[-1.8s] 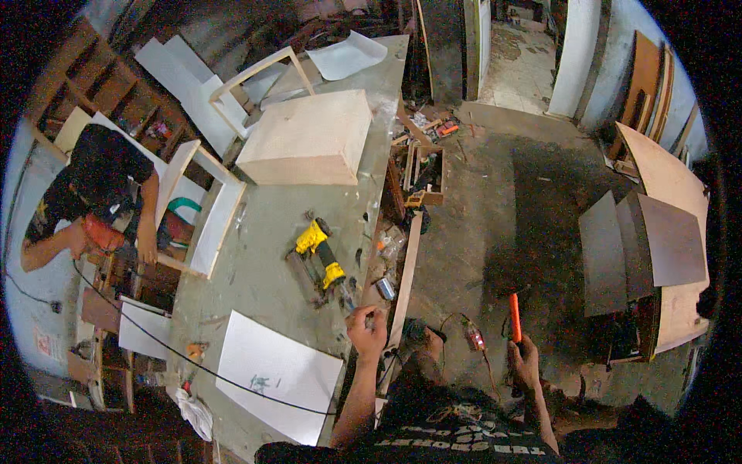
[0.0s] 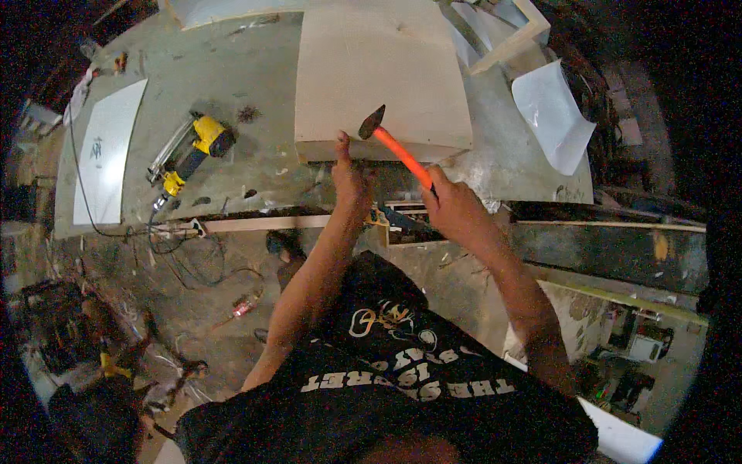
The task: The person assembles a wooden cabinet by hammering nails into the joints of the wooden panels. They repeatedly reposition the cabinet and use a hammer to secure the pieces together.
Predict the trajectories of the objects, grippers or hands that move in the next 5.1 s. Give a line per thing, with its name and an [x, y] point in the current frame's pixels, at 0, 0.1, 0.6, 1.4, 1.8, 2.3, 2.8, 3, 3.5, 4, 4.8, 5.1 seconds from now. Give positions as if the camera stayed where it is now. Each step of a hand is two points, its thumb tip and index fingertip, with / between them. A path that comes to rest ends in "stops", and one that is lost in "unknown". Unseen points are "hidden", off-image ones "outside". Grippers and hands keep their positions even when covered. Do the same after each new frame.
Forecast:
orange-handled hammer: [400, 152] [420, 137] [520, 111] [471, 95] [387, 135] [474, 37] [460, 29] [488, 50] [509, 101] [527, 162] [521, 167] [540, 150]
plywood cabinet box with back panel: [380, 79] [378, 76] [371, 79] [373, 77] [321, 101] [333, 107] [327, 102] [336, 115] [395, 109] [371, 96] [404, 88] [404, 88]
clump of small nails: [247, 115] [247, 115] [247, 115] [247, 115] [247, 115] [247, 115] [247, 115] [247, 115] [247, 115] [247, 115] [252, 135] [244, 154]
left hand: [341, 136]/[361, 143] [337, 138]/[361, 141] [323, 161]/[314, 163] [279, 128]/[288, 115] [185, 144]/[185, 132] [302, 150]/[268, 152] [298, 143]/[255, 150] [291, 157]/[260, 152] [308, 109]/[297, 90] [277, 60]/[281, 53] [254, 139]/[249, 130] [241, 163]/[240, 150]
right hand: [429, 179]/[439, 169] [427, 180]/[438, 166] [509, 121]/[503, 133] [453, 115]/[454, 108] [380, 178]/[379, 166] [399, 55]/[398, 55] [421, 58]/[420, 54] [432, 72]/[432, 66] [487, 140]/[488, 130] [493, 173]/[495, 162] [493, 175]/[492, 169] [503, 165]/[507, 159]

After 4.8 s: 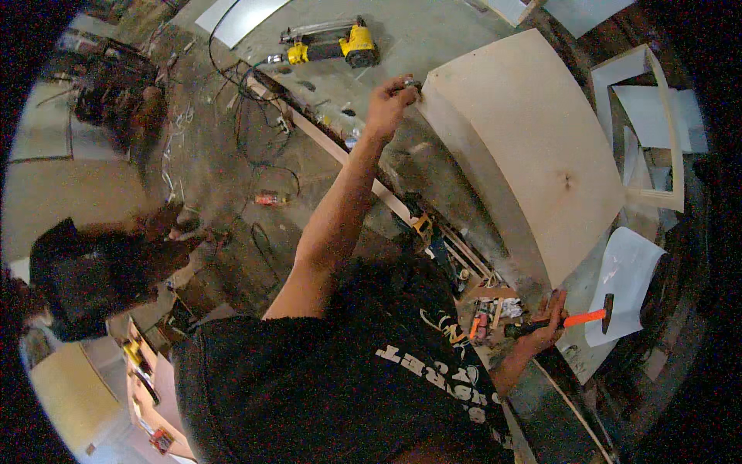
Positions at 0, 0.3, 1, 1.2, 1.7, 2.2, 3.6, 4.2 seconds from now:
orange-handled hammer: [580, 319] [607, 325] [477, 97] [461, 83] [470, 87] [482, 96] [585, 176] [610, 271]
clump of small nails: [412, 86] [394, 95] [411, 111] [411, 104] [428, 111] [444, 122] [430, 42] hidden
single nail: hidden hidden hidden hidden hidden [464, 109] [556, 157] [588, 259]
left hand: [408, 90]/[409, 79] [382, 99]/[390, 88] [392, 117]/[409, 84] [394, 106]/[408, 80] [413, 108]/[429, 92] [431, 115]/[446, 111] [445, 50]/[441, 47] [573, 210]/[594, 205]
right hand: [556, 304]/[559, 298] [575, 309]/[580, 306] [437, 138]/[447, 125] [426, 126]/[439, 112] [439, 121]/[443, 126] [457, 119]/[465, 135] [562, 169]/[541, 179] [590, 263]/[576, 265]

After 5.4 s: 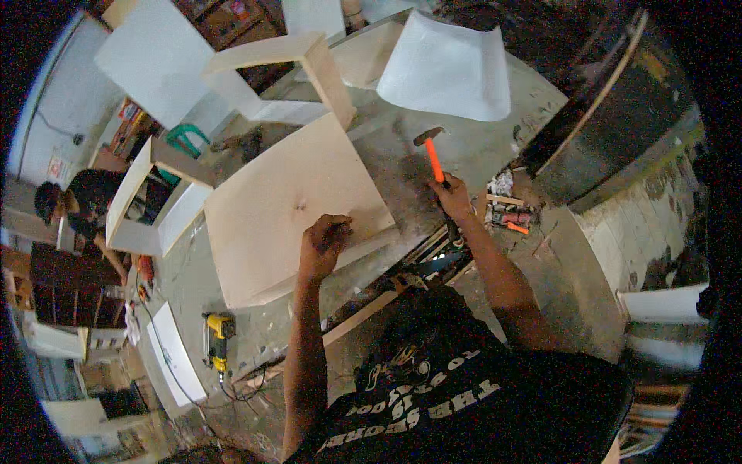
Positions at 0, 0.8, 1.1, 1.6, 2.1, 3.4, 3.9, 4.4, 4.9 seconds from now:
orange-handled hammer: [436, 165] [508, 350] [539, 339] [559, 268] [509, 237] [374, 242] [368, 221] [373, 236] [374, 234]
left hand: [345, 229]/[347, 223] [426, 193]/[426, 190] [392, 177]/[389, 174] [401, 178]/[393, 175] [335, 256]/[333, 249] [338, 234]/[333, 228] [328, 246]/[308, 224] stops
right hand: [433, 182]/[434, 175] [495, 348]/[494, 350] [523, 318]/[522, 320] [544, 275]/[543, 276] [516, 263]/[513, 262] [413, 257]/[397, 226] [413, 259]/[409, 229] stops

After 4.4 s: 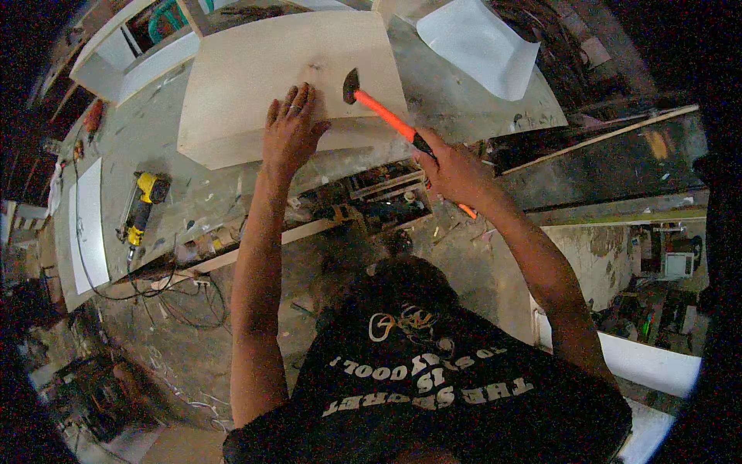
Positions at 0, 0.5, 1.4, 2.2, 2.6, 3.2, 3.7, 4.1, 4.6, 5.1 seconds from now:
orange-handled hammer: [387, 117] [386, 117] [487, 271] [494, 198] [450, 146] [335, 110] [321, 110] [320, 106] [320, 77] [313, 96]
single nail: hidden hidden hidden hidden [283, 134] [277, 122] [272, 124] [275, 123] hidden hidden
left hand: [325, 121]/[313, 89] [325, 121]/[314, 89] [402, 136]/[394, 122] [415, 142]/[408, 136] [287, 146]/[287, 143] [272, 127]/[262, 110] [270, 126]/[252, 107] [273, 128]/[250, 104] [249, 130]/[243, 126] [248, 129]/[241, 121]
right hand: [418, 157]/[421, 128] [417, 157]/[421, 131] [482, 288]/[478, 290] [485, 224]/[484, 220] [464, 181]/[459, 167] [380, 139]/[372, 118] [364, 131]/[356, 113] [362, 127]/[355, 108] [367, 114]/[358, 91] [363, 116]/[357, 96]

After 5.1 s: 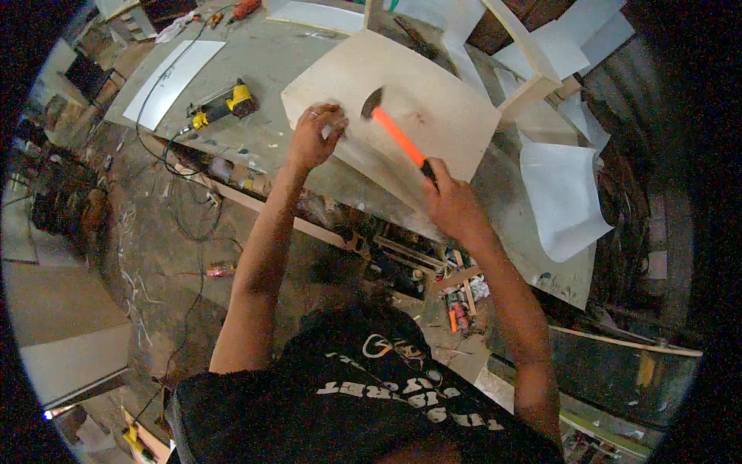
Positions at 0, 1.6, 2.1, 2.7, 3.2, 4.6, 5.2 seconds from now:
orange-handled hammer: [401, 139] [481, 343] [494, 237] [375, 130] [354, 122] [372, 107] [415, 124]
left hand: [341, 124]/[341, 114] [479, 201]/[476, 193] [361, 192]/[362, 185] [315, 115]/[315, 102] [320, 119]/[313, 91] [300, 101]/[294, 89] [319, 103]/[301, 80]
right hand: [424, 182]/[431, 164] [469, 365]/[466, 366] [494, 281]/[495, 266] [391, 171]/[396, 153] [383, 156]/[382, 130] [383, 148]/[388, 120] [428, 169]/[433, 155]

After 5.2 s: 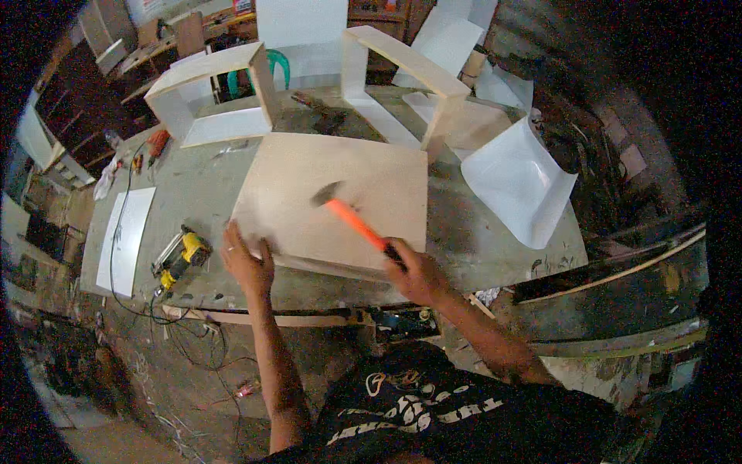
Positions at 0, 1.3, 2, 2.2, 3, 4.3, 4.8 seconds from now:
orange-handled hammer: [357, 223] [507, 252] stops
plywood cabinet box with back panel: [333, 204] [320, 205] [304, 61] [309, 81] [323, 112] [378, 252] [350, 260]
left hand: [260, 236]/[233, 221] [209, 238]/[206, 231] [138, 133]/[170, 126] [166, 143]/[196, 136] [214, 163]/[241, 155] [294, 161]/[298, 151] [276, 205]/[278, 196]
right hand: [388, 265]/[388, 245] [406, 167]/[399, 165] [496, 24]/[488, 29] [493, 29]/[490, 29] [507, 42]/[491, 54] [480, 322]/[470, 311] [458, 315]/[445, 304]

